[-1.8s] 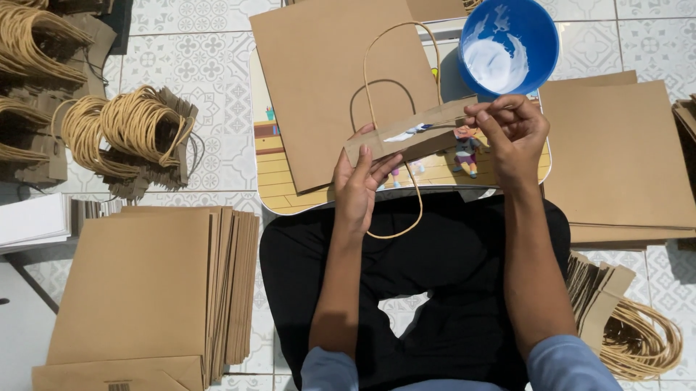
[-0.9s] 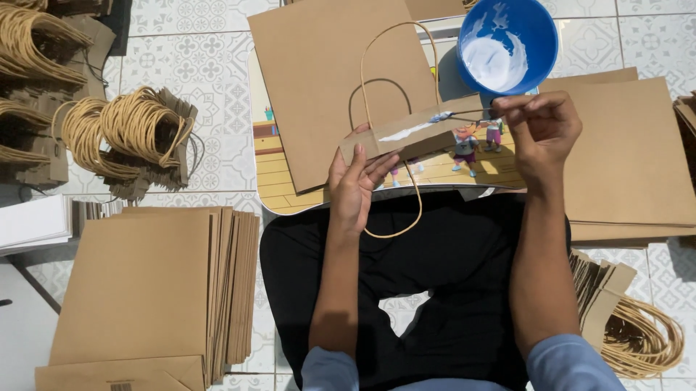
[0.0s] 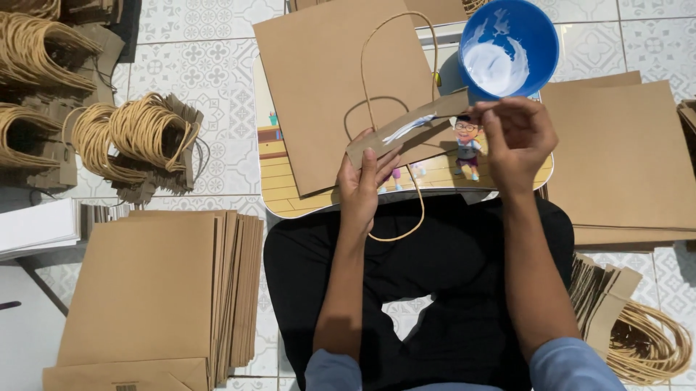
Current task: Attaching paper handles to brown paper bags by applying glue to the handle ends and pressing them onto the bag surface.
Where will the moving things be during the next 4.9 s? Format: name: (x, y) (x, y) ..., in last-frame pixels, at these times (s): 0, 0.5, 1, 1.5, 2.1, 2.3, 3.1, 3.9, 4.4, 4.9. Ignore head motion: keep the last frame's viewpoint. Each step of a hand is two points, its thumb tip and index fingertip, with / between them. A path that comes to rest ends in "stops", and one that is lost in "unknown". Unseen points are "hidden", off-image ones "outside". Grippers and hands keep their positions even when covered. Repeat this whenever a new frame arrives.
thin glue applicator stick: (457, 115) (464, 113) (463, 113) (450, 126) (556, 62) (547, 56) (542, 73) (520, 97) (483, 109) (488, 107)
right hand: (485, 108)/(502, 101) (495, 108)/(514, 98) (490, 106)/(505, 97) (467, 120)/(480, 107) (582, 69)/(592, 63) (553, 63)/(554, 54) (561, 69)/(578, 47) (547, 90)/(562, 67) (511, 101)/(531, 77) (518, 100)/(539, 77)

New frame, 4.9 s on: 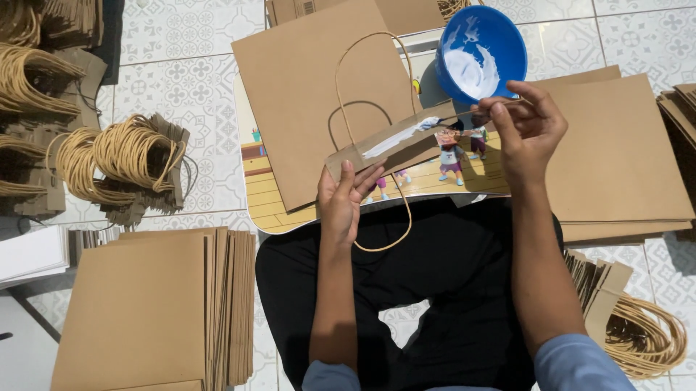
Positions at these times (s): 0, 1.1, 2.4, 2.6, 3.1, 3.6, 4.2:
thin glue applicator stick: (465, 113) (512, 94) (502, 71) (518, 60) (509, 77) (531, 73) (516, 81)
right hand: (493, 105)/(511, 82) (544, 94)/(564, 72) (520, 68)/(536, 49) (534, 60)/(546, 49) (523, 72)/(533, 50) (560, 72)/(577, 62) (534, 82)/(550, 62)

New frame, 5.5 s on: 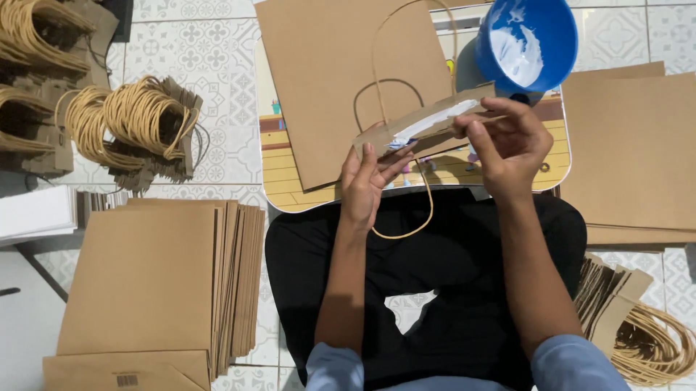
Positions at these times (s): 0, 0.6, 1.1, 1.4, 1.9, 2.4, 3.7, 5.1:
thin glue applicator stick: (444, 131) (429, 137) (432, 138) (438, 132) (453, 126) (445, 134) (474, 118) (562, 82)
right hand: (469, 123)/(486, 100) (459, 129)/(474, 107) (466, 129)/(482, 105) (469, 125)/(485, 101) (483, 121)/(503, 96) (479, 125)/(501, 98) (504, 112)/(526, 89) (577, 83)/(608, 59)

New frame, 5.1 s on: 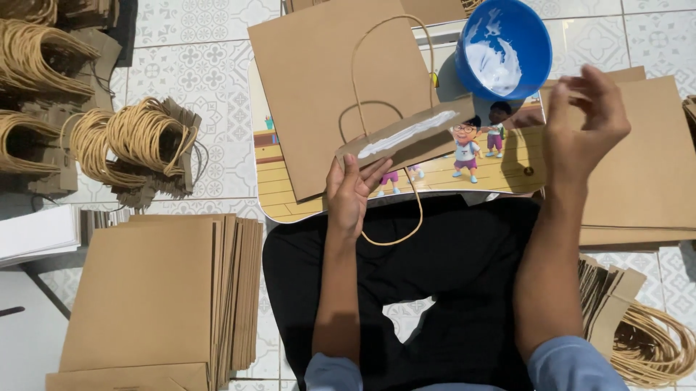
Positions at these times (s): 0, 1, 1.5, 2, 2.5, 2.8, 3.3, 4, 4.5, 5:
twisted paper handle with backing strip: (406, 130) (371, 199) (406, 114) (406, 110) (441, 57) (554, 35) (373, 157) (369, 130) (375, 143) (377, 151)
brown paper bag: (341, 96) (341, 96) (330, 66) (325, 68) (315, 65) (314, 69) (335, 54) (332, 54) (335, 63) (335, 70)
thin glue applicator stick: (541, 87) (516, 62) stops
left hand: (348, 157)/(364, 145) (314, 135)/(318, 115) (338, 166)/(343, 134) (337, 177)/(345, 167) (320, 148)/(323, 136) (310, 131)/(305, 128) (329, 107)/(323, 106) (332, 107)/(329, 105) (340, 123)/(338, 121) (337, 128)/(336, 125)
right hand: (559, 88)/(586, 65) (441, 149)/(432, 149) (493, 99)/(481, 94) (494, 93)/(480, 91) (568, 83)/(551, 72) (598, 163)/(594, 169) (425, 244)/(417, 241) (389, 206)/(389, 204) stops

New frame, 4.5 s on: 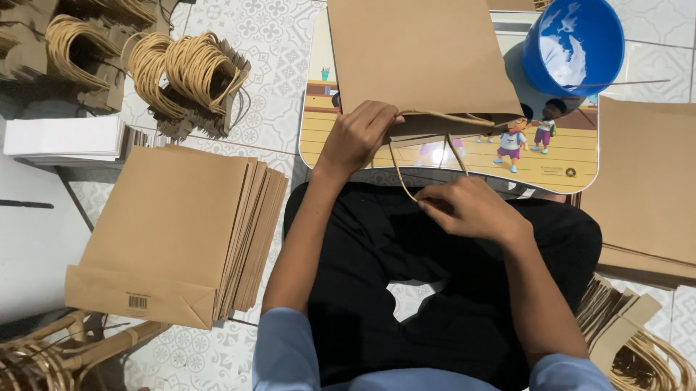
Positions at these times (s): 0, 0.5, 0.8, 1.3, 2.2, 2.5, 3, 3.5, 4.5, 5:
twisted paper handle with backing strip: (426, 141) (426, 149) (427, 150) (427, 151) (427, 152) (427, 152) (427, 151) (427, 152) (430, 164) (428, 161)
left hand: (398, 115)/(395, 113) (394, 120)/(393, 116) (393, 120)/(393, 117) (393, 120)/(393, 117) (391, 121)/(394, 116) (391, 121)/(394, 116) (391, 121)/(394, 115) (391, 121)/(392, 115) (399, 133)/(392, 132) (396, 129)/(393, 127)
right hand: (428, 209)/(432, 210) (431, 208)/(431, 206) (431, 208)/(431, 206) (432, 209)/(430, 207) (430, 211)/(430, 209) (430, 210)/(430, 209) (430, 210)/(430, 209) (431, 210)/(431, 210) (466, 180)/(472, 165) (441, 215)/(443, 210)

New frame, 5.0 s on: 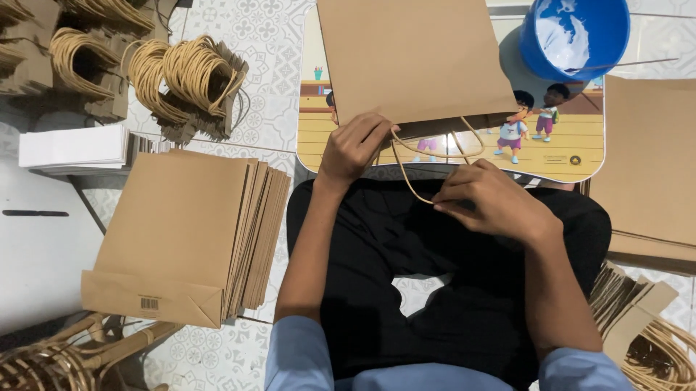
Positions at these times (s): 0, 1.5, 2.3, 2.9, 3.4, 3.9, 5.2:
twisted paper handle with backing strip: (428, 157) (430, 159) (430, 159) (436, 166) (439, 170) (440, 172) (428, 173)
left hand: (394, 126)/(391, 124) (393, 126)/(391, 126) (392, 127)/(390, 125) (395, 138)/(388, 137) (403, 169)/(407, 159) (402, 172)/(415, 167) (383, 151)/(396, 123)
right hand: (444, 212)/(446, 206) (441, 211)/(439, 208) (440, 212)/(440, 207) (494, 171)/(497, 164) (473, 175)/(478, 163) (476, 173)/(472, 154) (429, 167)/(410, 127)

